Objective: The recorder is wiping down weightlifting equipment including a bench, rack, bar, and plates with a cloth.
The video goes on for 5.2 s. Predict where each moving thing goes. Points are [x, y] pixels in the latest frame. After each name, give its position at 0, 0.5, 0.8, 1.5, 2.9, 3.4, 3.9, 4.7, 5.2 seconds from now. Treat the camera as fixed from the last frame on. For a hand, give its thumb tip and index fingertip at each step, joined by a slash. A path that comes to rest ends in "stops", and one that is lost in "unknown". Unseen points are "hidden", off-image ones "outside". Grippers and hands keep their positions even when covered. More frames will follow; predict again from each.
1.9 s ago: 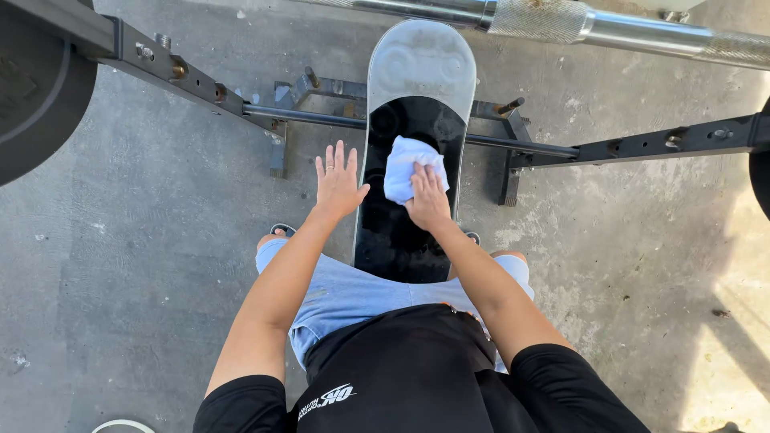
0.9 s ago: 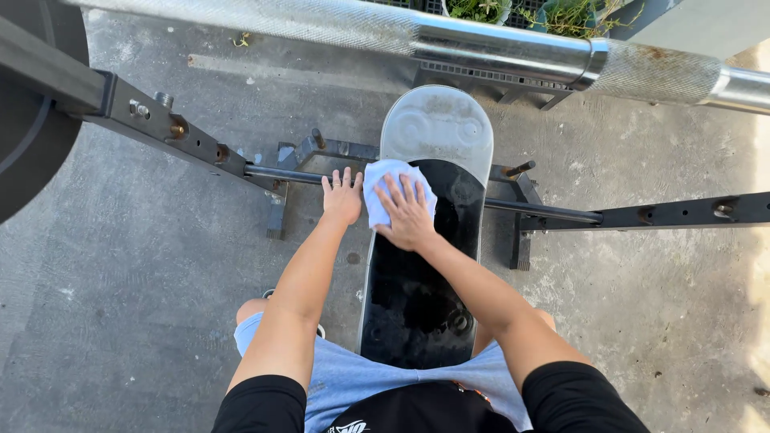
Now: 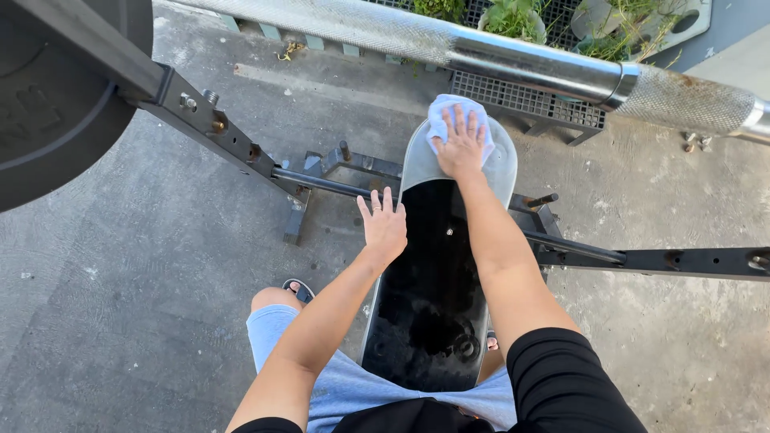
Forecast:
white cleaning cloth: [458, 129] [467, 197] [473, 127] [489, 248] [493, 255] [455, 168] [466, 185] [526, 169] [462, 129]
left hand: [396, 231]/[399, 204] [399, 233]/[403, 207] [395, 230]/[402, 205] [401, 263]/[398, 235] [415, 243]/[413, 212] [423, 252]/[419, 210] stops
right hand: [433, 137]/[445, 109] [441, 216]/[453, 184] [443, 138]/[459, 109] [464, 268]/[474, 234] [460, 260]/[485, 232] [426, 178]/[443, 146] [422, 192]/[453, 162] [492, 164]/[521, 142] [429, 137]/[441, 109]

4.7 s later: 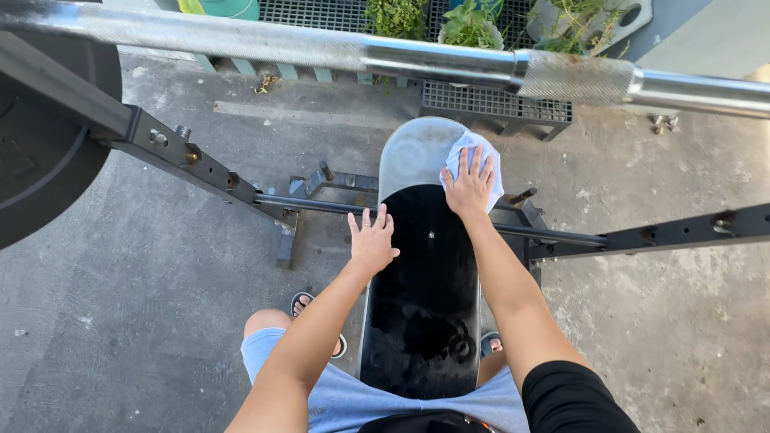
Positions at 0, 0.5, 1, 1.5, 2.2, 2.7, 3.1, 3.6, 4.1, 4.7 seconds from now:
white cleaning cloth: [473, 170] [411, 143] [472, 211] [447, 123] [382, 249] [426, 245] [421, 307] [427, 319] [468, 288] [477, 158]
left hand: [396, 254]/[388, 215] [392, 255]/[385, 216] [394, 257]/[386, 219] [390, 241]/[382, 205] [349, 263]/[327, 244] [359, 267]/[343, 246] [369, 270]/[357, 249] [390, 277]/[376, 250] [397, 269]/[371, 232] [410, 261]/[387, 223]
right hand: [443, 169]/[464, 147] [383, 153]/[390, 128] [454, 223]/[479, 200] [418, 109]/[432, 103] [357, 280]/[363, 264] [406, 267]/[404, 238] [408, 329]/[399, 298] [408, 345]/[404, 313] [459, 297]/[476, 274] [471, 163]/[487, 149]

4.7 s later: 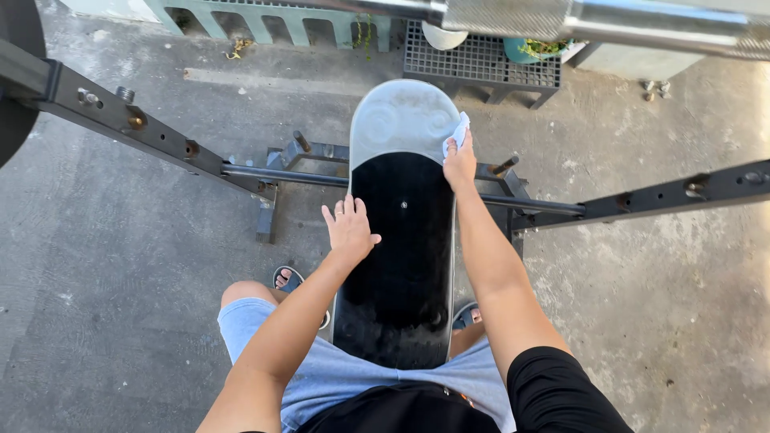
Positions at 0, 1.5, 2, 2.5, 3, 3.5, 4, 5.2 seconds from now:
white cleaning cloth: [457, 135] [377, 127] [425, 77] [357, 134] [348, 188] [369, 185] [308, 150] [317, 160]
left hand: [376, 239]/[355, 199] [378, 229]/[360, 188] [380, 221]/[361, 179] [341, 203]/[314, 178] [310, 185]/[299, 170] [324, 189]/[317, 173] [263, 198]/[256, 193] [218, 202]/[210, 192]
right hand: [451, 139]/[469, 125] [354, 149]/[351, 124] [394, 62]/[409, 63] [334, 164]/[339, 148] [328, 220]/[330, 203] [349, 210]/[347, 181] [284, 160]/[288, 131] [309, 176]/[310, 154]

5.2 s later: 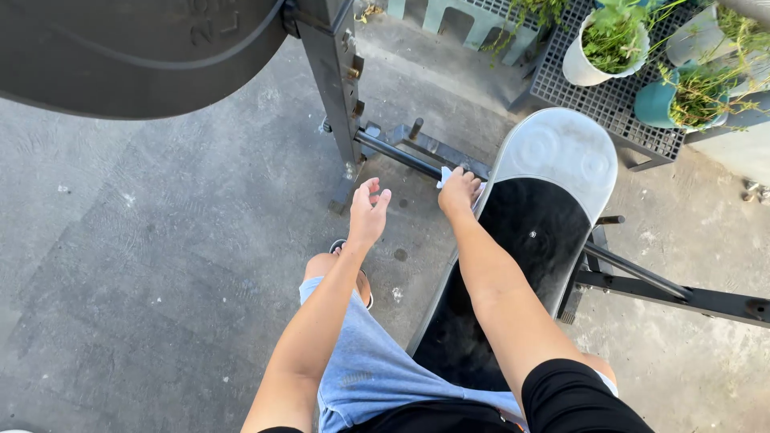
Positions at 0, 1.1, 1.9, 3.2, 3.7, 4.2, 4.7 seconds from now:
white cleaning cloth: [461, 182] [605, 262] [609, 283] [636, 291] [642, 293] [574, 272] [604, 148]
left hand: [387, 193]/[376, 180] [495, 247]/[494, 222] [564, 267]/[560, 218] [560, 273]/[558, 223] [539, 227]/[527, 200] [504, 215]/[490, 198] [502, 200]/[489, 187]
right hand: [447, 194]/[456, 174] [628, 278]/[613, 246] [574, 278]/[577, 265] [621, 292]/[619, 275] [651, 300]/[654, 282] [535, 285]/[559, 258] [573, 147]/[592, 126]

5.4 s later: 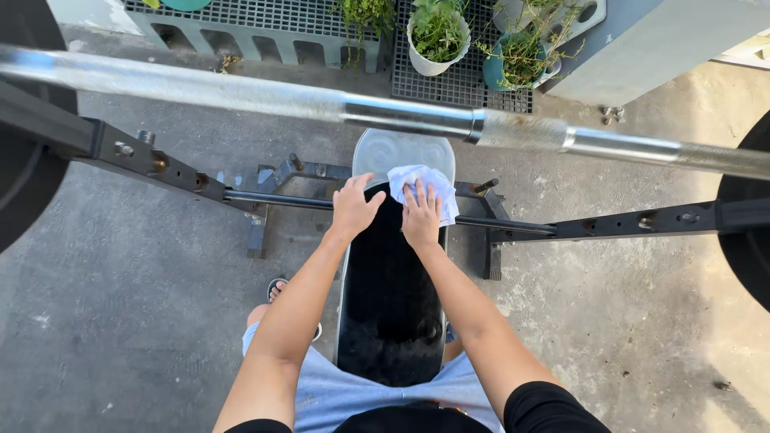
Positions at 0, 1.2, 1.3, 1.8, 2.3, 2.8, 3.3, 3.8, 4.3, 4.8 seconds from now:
white cleaning cloth: [422, 194] [434, 330] [423, 353] [387, 387] [412, 338] [389, 369] [417, 416] [416, 374] [391, 387] [397, 402]
left hand: [380, 195]/[368, 176] [328, 191]/[357, 201] [367, 236]/[375, 242] [352, 311]/[369, 295] [347, 286]/[377, 263] [345, 286]/[373, 261] [346, 288]/[377, 265] [341, 316]/[376, 296] [340, 310]/[378, 297] [344, 310]/[381, 295]
right hand: [404, 204]/[406, 185] [456, 349]/[452, 325] [442, 375]/[441, 350] [376, 395]/[387, 389] [389, 311]/[417, 313] [373, 341]/[399, 349] [413, 376]/[433, 390] [411, 345]/[432, 357] [386, 360]/[407, 373] [395, 375]/[415, 387]

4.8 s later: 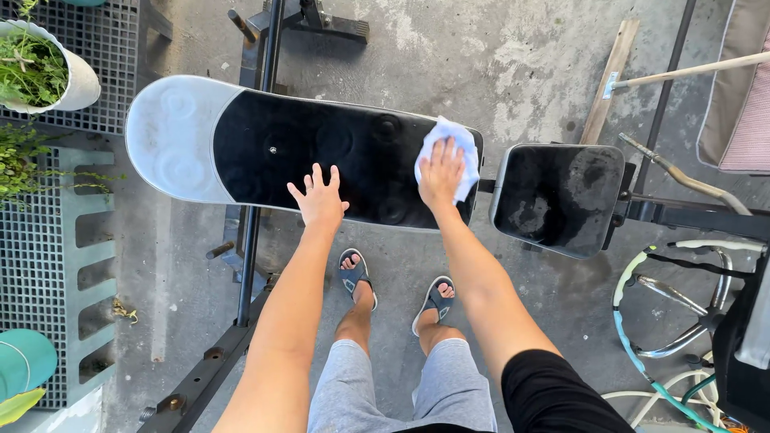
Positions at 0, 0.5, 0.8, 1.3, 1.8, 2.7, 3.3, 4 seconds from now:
white cleaning cloth: [448, 160] [464, 166] [382, 135] [447, 213] [462, 183] [456, 170] [442, 190] [350, 175]
left hand: [345, 209]/[332, 168] [347, 208]/[335, 167] [347, 210]/[337, 168] [345, 207]/[334, 166] [345, 202]/[335, 162] [364, 181]/[363, 170] [315, 197]/[317, 183] [354, 208]/[335, 192]
right hand: [421, 160]/[437, 139] [440, 171]/[456, 149] [359, 154]/[362, 125] [421, 225]/[437, 201] [438, 196]/[452, 171] [435, 188]/[446, 159] [426, 209]/[425, 191] [341, 198]/[329, 181]

